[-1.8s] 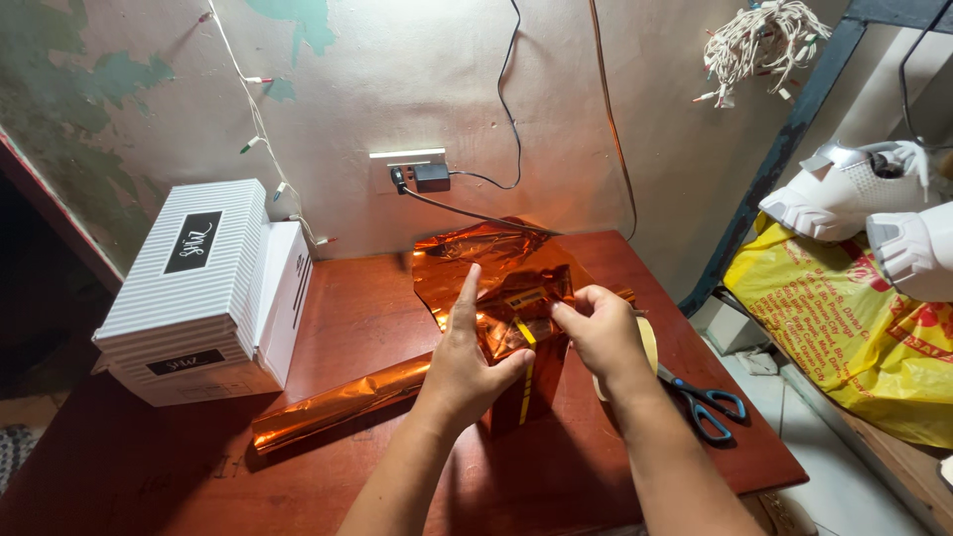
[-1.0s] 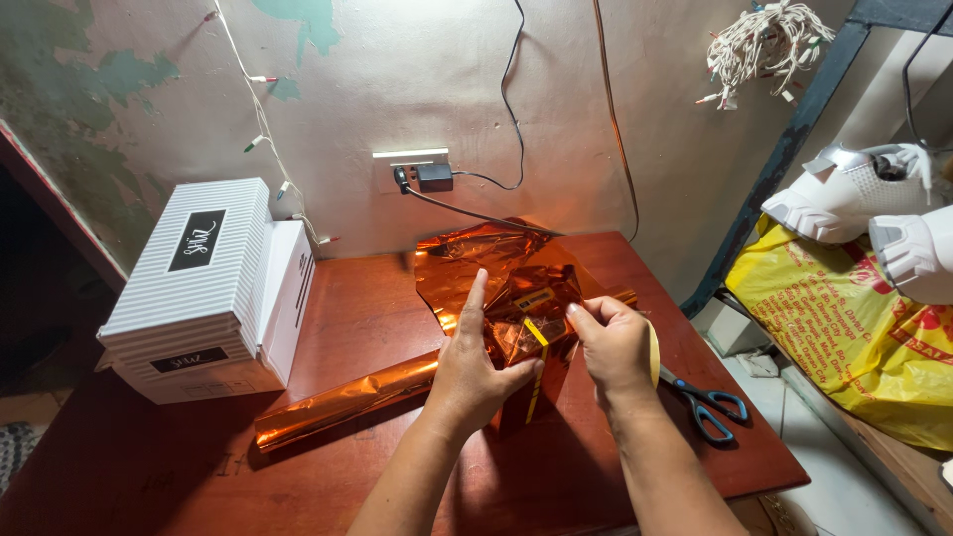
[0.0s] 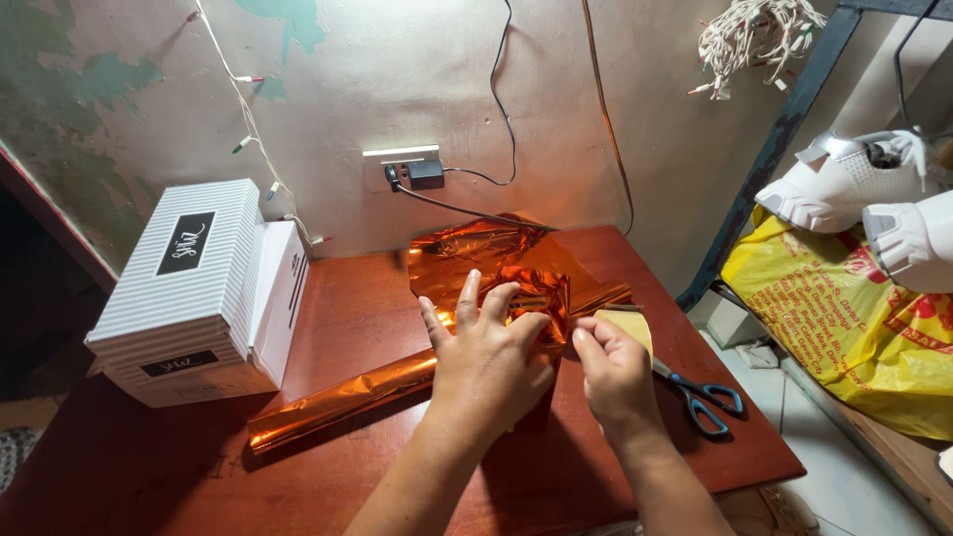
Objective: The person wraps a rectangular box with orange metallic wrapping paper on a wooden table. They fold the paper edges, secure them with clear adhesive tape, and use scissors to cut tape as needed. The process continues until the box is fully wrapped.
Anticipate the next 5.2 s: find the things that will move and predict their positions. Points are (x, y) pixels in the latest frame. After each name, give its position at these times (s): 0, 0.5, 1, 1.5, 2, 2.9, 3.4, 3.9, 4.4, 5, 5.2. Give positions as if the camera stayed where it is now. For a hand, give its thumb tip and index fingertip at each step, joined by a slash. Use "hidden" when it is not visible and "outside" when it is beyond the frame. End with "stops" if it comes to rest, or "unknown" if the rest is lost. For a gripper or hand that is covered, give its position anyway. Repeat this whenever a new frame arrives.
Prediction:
box wrapped in orange metallic paper: (533, 333) (509, 333) (499, 346) (492, 344) stops
left hand: (539, 364)/(541, 321) (521, 358)/(518, 346) (502, 362)/(502, 354) (501, 352)/(497, 351) (505, 353)/(485, 310) (510, 369)/(495, 349) (512, 370)/(496, 349) (508, 374)/(497, 352) stops
right hand: (577, 329)/(562, 325) (546, 362)/(553, 318) (521, 353)/(528, 336) (509, 351)/(509, 332) (505, 342)/(509, 333) (495, 310)/(515, 270) (510, 333)/(528, 332) (505, 317)/(530, 327) (512, 317)/(534, 338) (514, 325)/(513, 338) (512, 321)/(520, 340)

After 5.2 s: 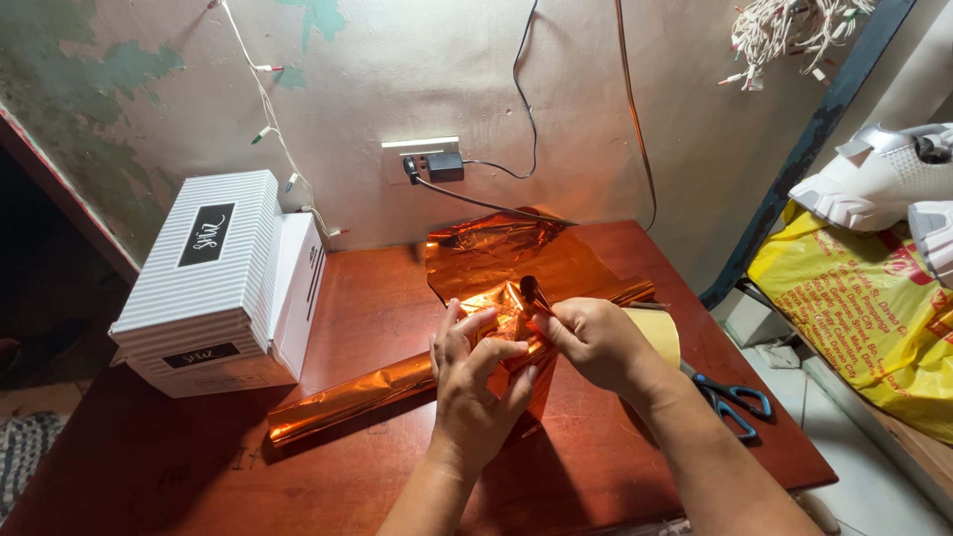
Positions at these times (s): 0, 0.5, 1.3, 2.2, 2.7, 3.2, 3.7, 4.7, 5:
roll of clear adhesive tape: (657, 341) (657, 341) (657, 341) (657, 341) (658, 362) (660, 361) (665, 357) stops
blue-handled scissors: (718, 393) (718, 393) (718, 393) (718, 393) (718, 393) (718, 393) (721, 387) (755, 330) (746, 322)
left hand: (529, 373)/(520, 351) (531, 372)/(522, 350) (544, 354)/(524, 313) (671, 411)/(688, 358) (663, 314)/(651, 307) (666, 306)/(669, 309) (668, 303)/(674, 309) (677, 298)/(678, 304) (677, 295)/(679, 305)
right hand: (537, 320)/(544, 340) (522, 307)/(539, 326) (536, 286)/(547, 312) (711, 351)/(711, 355) (663, 356)/(653, 358) (660, 354)/(654, 364) (721, 383)/(726, 366) (760, 375)/(768, 332) (755, 361)/(761, 332)

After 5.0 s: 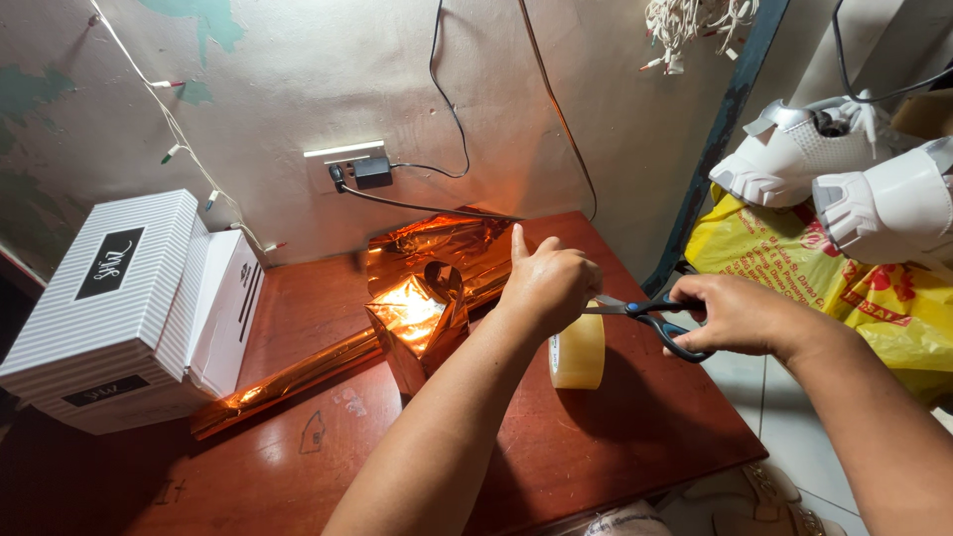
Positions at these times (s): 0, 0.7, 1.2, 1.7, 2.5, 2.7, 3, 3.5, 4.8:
blue-handled scissors: (645, 311) (646, 317) (638, 329) (653, 330) (633, 386) stops
cut piece of clear tape: hidden hidden (605, 263) (569, 285) (547, 278) (558, 295) (581, 319) (574, 314) (469, 321)
left hand: (589, 288)/(592, 297) (589, 288)/(592, 298) (592, 265)/(602, 258) (569, 310)/(566, 278) (562, 312)/(542, 270) (572, 334)/(560, 293) (582, 362)/(580, 322) (578, 380)/(556, 303) (418, 338)/(410, 335)
right hand: (670, 346)/(677, 316) (667, 339)/(673, 333) (654, 347)/(651, 346) (670, 360)/(691, 354) (632, 353)/(638, 330) (613, 337)/(617, 310) (591, 317)/(587, 315) (583, 318)/(582, 313) (478, 321)/(477, 298)

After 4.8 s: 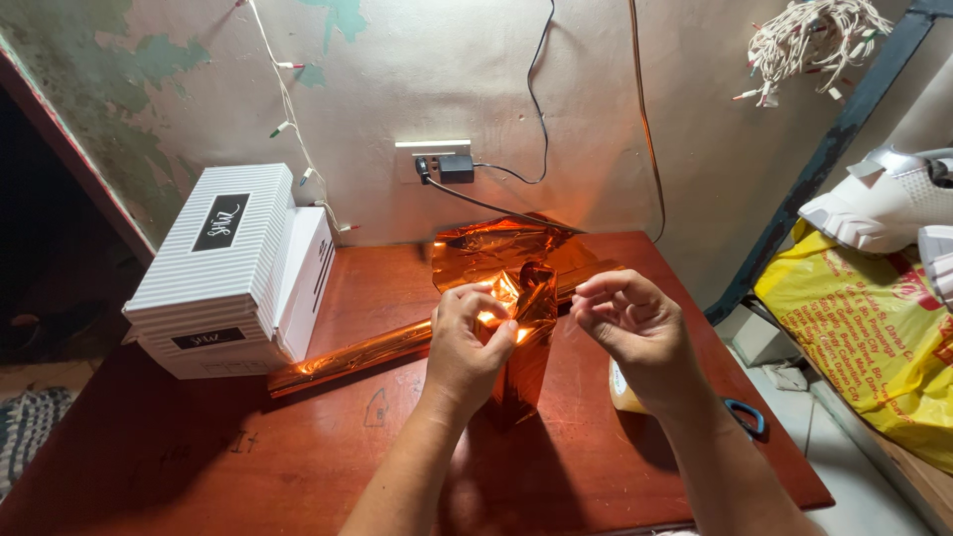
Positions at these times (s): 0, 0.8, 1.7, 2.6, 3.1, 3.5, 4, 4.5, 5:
cut piece of clear tape: (573, 316) (521, 289) (512, 289) hidden hidden hidden hidden hidden hidden
left hand: (511, 327)/(503, 323) (522, 322)/(515, 306) (522, 329)/(514, 301) (525, 326)/(494, 282) (520, 328)/(494, 279) (523, 331)/(514, 296) (536, 345)/(498, 284) (524, 324)/(466, 276) (490, 295)/(493, 288)
right hand: (581, 317)/(585, 295) (536, 280)/(529, 265) (519, 301)/(517, 283) (513, 308)/(511, 260) (505, 286)/(518, 241) (550, 232)/(557, 229) (516, 311)/(561, 246) (531, 296)/(530, 307) (535, 296)/(524, 297)

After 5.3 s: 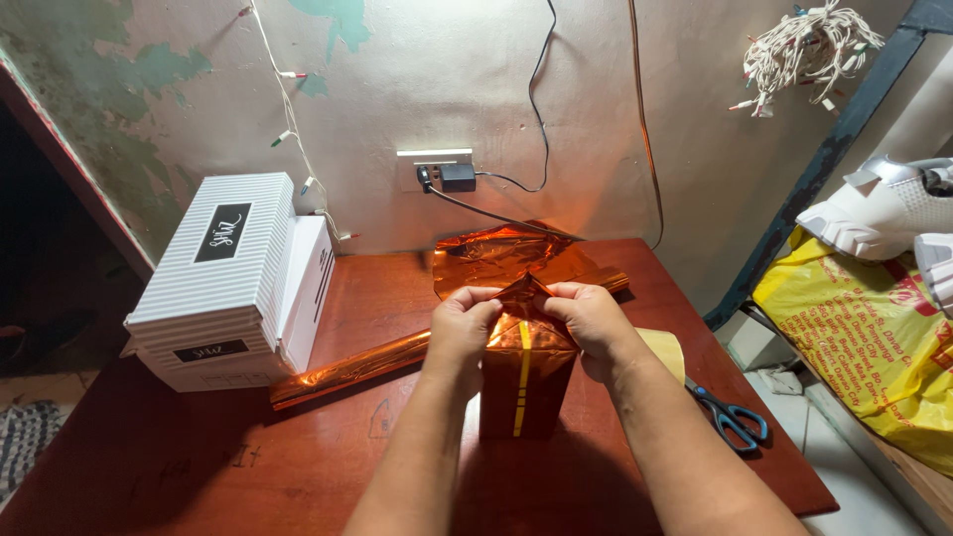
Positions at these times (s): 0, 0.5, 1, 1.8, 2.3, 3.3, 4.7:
box wrapped in orange metallic paper: (526, 363) (527, 351) (523, 335) (534, 301) (531, 319) (540, 338) (566, 356)
left hand: (500, 303)/(501, 294) (498, 305)/(510, 295) (491, 311)/(508, 308) (545, 354)/(518, 303) (537, 358)/(532, 322) (515, 296)/(507, 275) (529, 354)/(523, 312)
right hand: (541, 306)/(522, 297) (546, 305)/(528, 292) (561, 322)/(524, 316) (542, 341)/(530, 321) (546, 341)/(553, 313) (565, 300)/(573, 251) (556, 350)/(568, 289)

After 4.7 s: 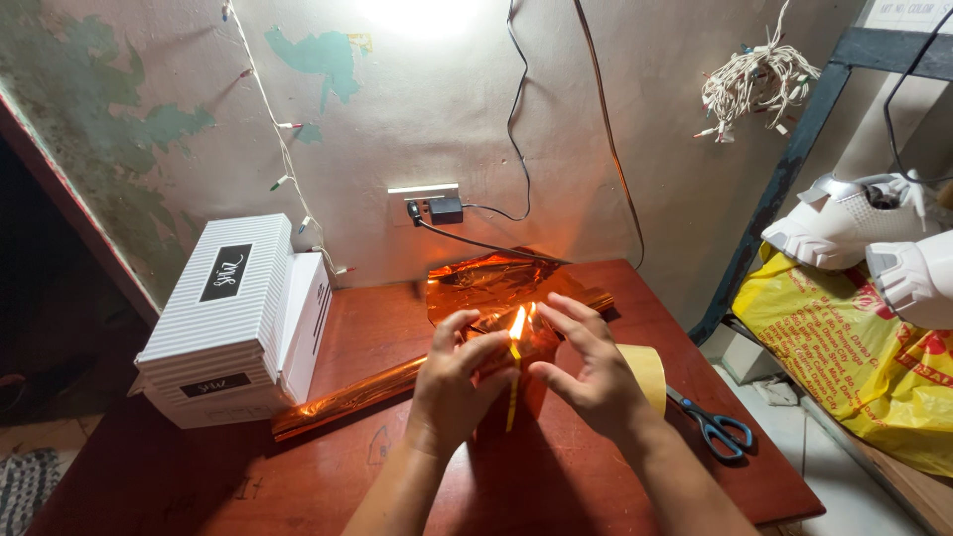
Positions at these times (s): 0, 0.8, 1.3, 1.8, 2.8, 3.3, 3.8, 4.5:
box wrapped in orange metallic paper: (515, 369) (515, 369) (512, 372) (507, 371) (506, 360) (529, 342) stops
left hand: (513, 376)/(504, 336) (519, 379)/(508, 335) (516, 388)/(507, 320) (514, 378)/(512, 330) (501, 348)/(500, 301) (515, 315)/(482, 247) (570, 315)/(558, 264) (663, 404)/(628, 329)
right hand: (537, 370)/(544, 313) (520, 375)/(509, 310) (522, 370)/(510, 329) (516, 365)/(516, 343) (524, 336)/(529, 291) (535, 344)/(552, 282) (681, 343)/(674, 324) (661, 359)/(660, 356)

